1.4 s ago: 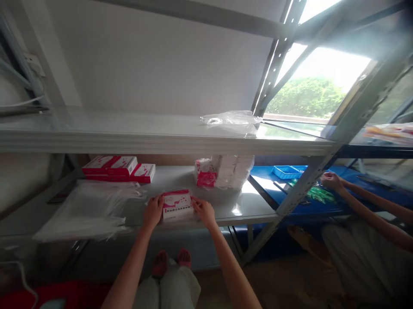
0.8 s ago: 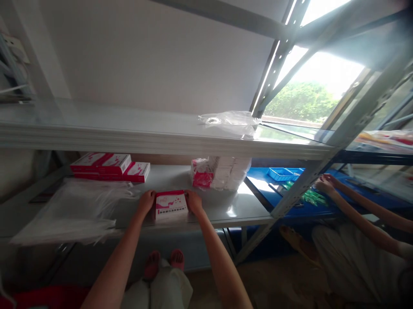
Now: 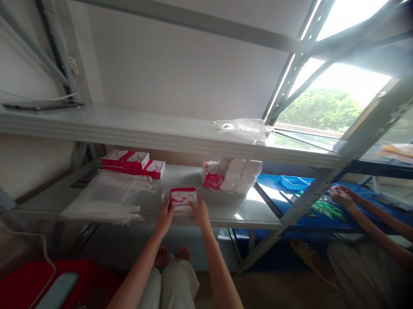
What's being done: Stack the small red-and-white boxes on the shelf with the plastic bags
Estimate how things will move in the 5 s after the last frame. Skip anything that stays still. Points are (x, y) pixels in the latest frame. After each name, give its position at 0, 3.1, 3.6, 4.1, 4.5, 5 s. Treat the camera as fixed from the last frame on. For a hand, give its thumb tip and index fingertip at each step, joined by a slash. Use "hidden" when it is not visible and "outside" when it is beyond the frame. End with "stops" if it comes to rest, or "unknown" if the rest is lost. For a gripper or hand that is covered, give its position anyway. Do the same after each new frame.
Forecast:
small red-and-white box: (184, 201) (150, 166) (152, 167) stops
left hand: (174, 202)/(174, 196) (141, 168)/(144, 166) unknown

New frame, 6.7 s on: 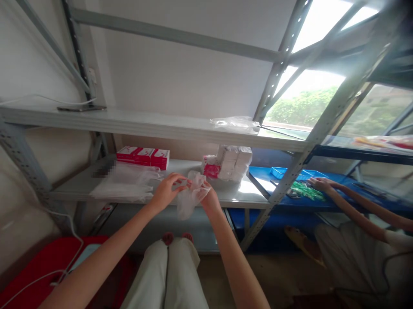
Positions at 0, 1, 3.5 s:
translucent plastic bag: (190, 194) (173, 210) (190, 183)
left hand: (187, 186)/(187, 181) (150, 186)/(149, 184) (184, 181)/(186, 190)
right hand: (204, 177)/(194, 178) (215, 194)/(211, 187) (197, 188)/(193, 190)

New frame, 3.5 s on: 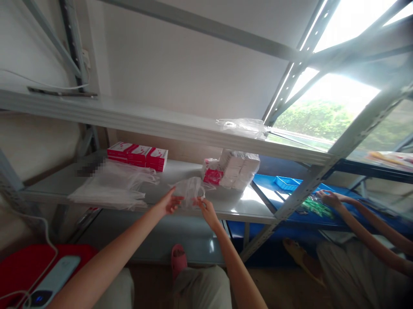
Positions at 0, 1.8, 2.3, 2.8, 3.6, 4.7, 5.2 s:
translucent plastic bag: (189, 191) (185, 196) (184, 200) (177, 203) (129, 181) (112, 185) (112, 185)
left hand: (182, 189)/(183, 199) (172, 200)/(171, 207) unknown
right hand: (197, 199)/(192, 201) (213, 209)/(208, 207) (208, 193)/(202, 186) (163, 181)/(164, 183) (124, 146)/(127, 146) (168, 145)/(169, 144) (212, 160)/(213, 160)

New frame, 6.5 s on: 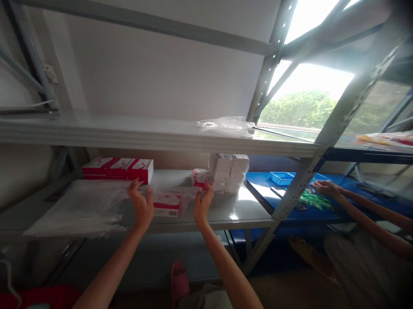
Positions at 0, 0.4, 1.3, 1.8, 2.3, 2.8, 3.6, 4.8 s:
small red-and-white box: (166, 203) (165, 201) (168, 201) (170, 203) (168, 197) (176, 192) (166, 169) (159, 173)
translucent plastic bag: (176, 201) (165, 198) (170, 209) (172, 215) (178, 207) stops
left hand: (149, 188)/(147, 181) (157, 208)/(159, 209) (153, 191)/(159, 196) (156, 201)/(157, 194) (157, 206)/(158, 195) (169, 203)/(157, 187) (160, 171)/(161, 161) (144, 176)/(151, 173)
right hand: (199, 190)/(199, 183) (175, 208)/(174, 207) (186, 193)/(181, 190) (185, 201)/(181, 195) (173, 211)/(165, 189) (179, 189)/(176, 181) (165, 181)/(173, 164) (160, 183)/(162, 172)

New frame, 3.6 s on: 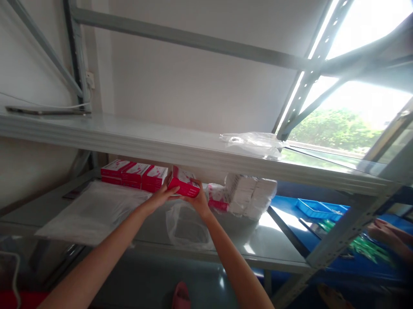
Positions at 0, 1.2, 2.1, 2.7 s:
small red-and-white box: (185, 184) (173, 183) (172, 187) (172, 187)
translucent plastic bag: (188, 227) (188, 227) (196, 226) (195, 240)
left hand: (179, 186)/(179, 174) (158, 186)/(165, 182) (169, 182)/(174, 176) (177, 229)/(173, 203)
right hand: (182, 198)/(192, 178) (173, 195)/(176, 183) (168, 226)/(169, 220) (205, 232)/(209, 228)

